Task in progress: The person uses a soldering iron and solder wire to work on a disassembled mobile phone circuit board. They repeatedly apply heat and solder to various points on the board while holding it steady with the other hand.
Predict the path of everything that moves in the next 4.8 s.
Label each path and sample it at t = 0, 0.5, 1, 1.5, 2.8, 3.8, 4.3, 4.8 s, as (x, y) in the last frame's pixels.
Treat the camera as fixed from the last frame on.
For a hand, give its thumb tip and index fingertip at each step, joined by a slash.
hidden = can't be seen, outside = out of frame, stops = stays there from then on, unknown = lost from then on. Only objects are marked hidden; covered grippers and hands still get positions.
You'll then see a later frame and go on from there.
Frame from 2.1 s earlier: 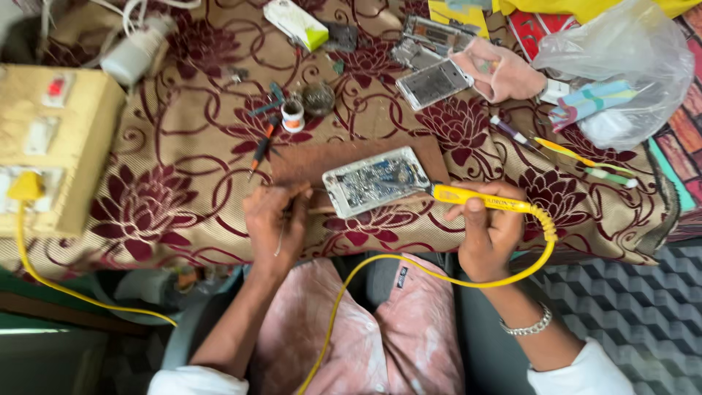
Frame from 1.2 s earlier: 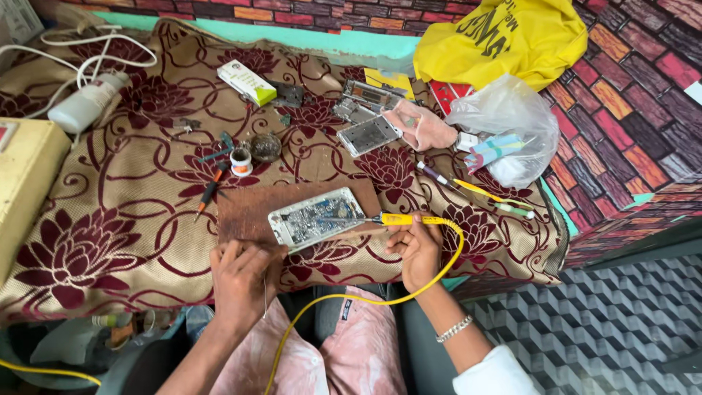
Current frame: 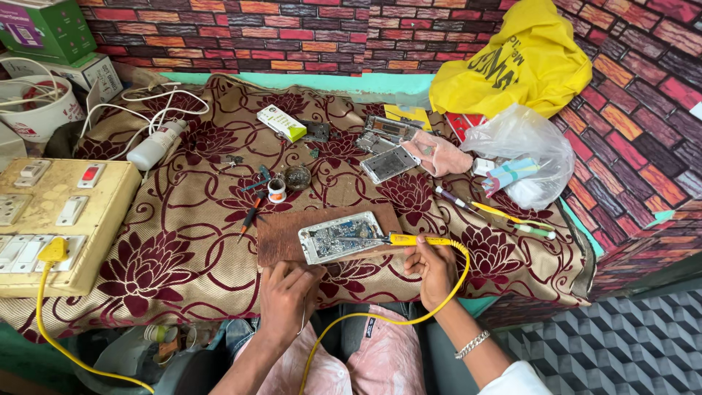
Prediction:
yellow soldering iron: (403, 240) (406, 229) (409, 229) (407, 227) (402, 231) (400, 230) (400, 228) (417, 220)
thin silver solder wire: (303, 318) (284, 291) (267, 278) (268, 271) (267, 264) (268, 255) (269, 258) (257, 245)
left hand: (318, 278)/(325, 264) (302, 250)/(310, 242) (302, 240)/(301, 229) (305, 237)/(303, 230) (298, 238)/(298, 228) (306, 235)/(301, 224) (300, 233)/(295, 226) (288, 223)/(285, 220)
right hand: (423, 238)/(417, 239) (428, 230)/(420, 225) (434, 230)/(424, 221) (430, 229)/(423, 219) (423, 232)/(415, 224) (420, 232)/(413, 224) (423, 228)/(414, 222) (444, 222)/(428, 219)

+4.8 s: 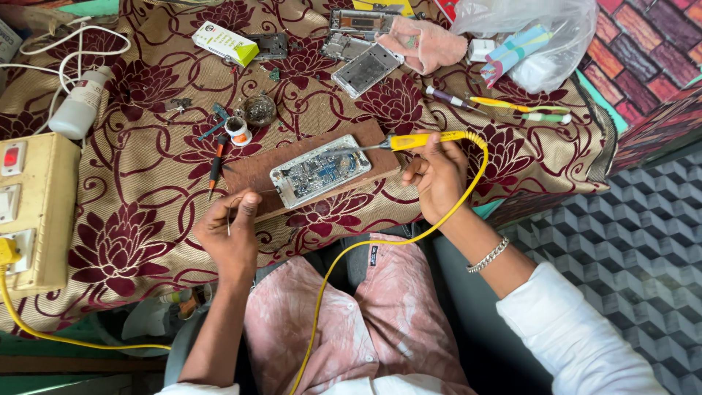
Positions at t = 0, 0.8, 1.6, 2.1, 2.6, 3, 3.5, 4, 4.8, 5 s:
yellow soldering iron: (406, 142) (400, 148) (436, 151) (394, 198) (393, 205) (395, 206) (388, 213) (406, 193) (366, 222) (360, 228)
thin silver solder wire: (228, 222) hidden (273, 320) (313, 356) (299, 357) (296, 351) (295, 339) (219, 314) (276, 316) (266, 304)
left hand: (255, 188)/(251, 185) (256, 221)/(250, 203) (295, 242)/(292, 237) (350, 296)/(348, 279) (342, 291)/(338, 284) (336, 287)/(333, 278) (344, 295)/(343, 281) (291, 253)/(280, 247) (350, 277)/(340, 263) (336, 270)/(325, 256)
right hand: (437, 137)/(418, 137) (428, 139)/(415, 138) (407, 193)/(409, 174) (372, 247)/(389, 236) (378, 253)/(393, 242) (379, 256)/(393, 242) (367, 271)/(384, 256) (415, 230)/(414, 227) (362, 267)/(369, 259) (358, 270)/(364, 262)

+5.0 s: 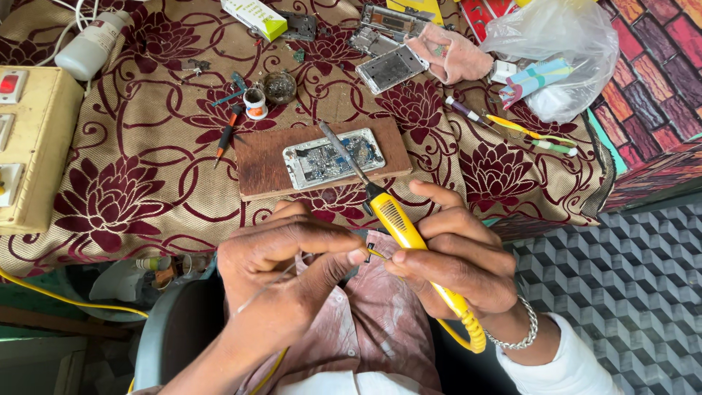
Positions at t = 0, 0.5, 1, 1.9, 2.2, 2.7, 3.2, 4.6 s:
yellow soldering iron: (394, 218) (398, 223) (403, 208) (404, 221) (406, 222) (411, 223) (413, 225) (406, 215)
thin silver solder wire: (287, 279) (264, 245) (263, 248) (273, 243) (272, 240) (268, 246) (266, 241) (265, 234)
left hand: (359, 256)/(352, 241) (334, 235)/(326, 225) (336, 232)/(328, 223) (335, 236)/(320, 203) (327, 235)/(309, 199) (324, 241)/(306, 200) (322, 239)/(303, 199) (355, 238)/(351, 216)
right hand: (382, 259)/(396, 251) (389, 258)/(401, 250) (389, 261)/(410, 231) (399, 255)/(413, 245) (403, 256)/(416, 244) (409, 252)/(425, 246) (412, 257)/(427, 251) (413, 256)/(426, 226)

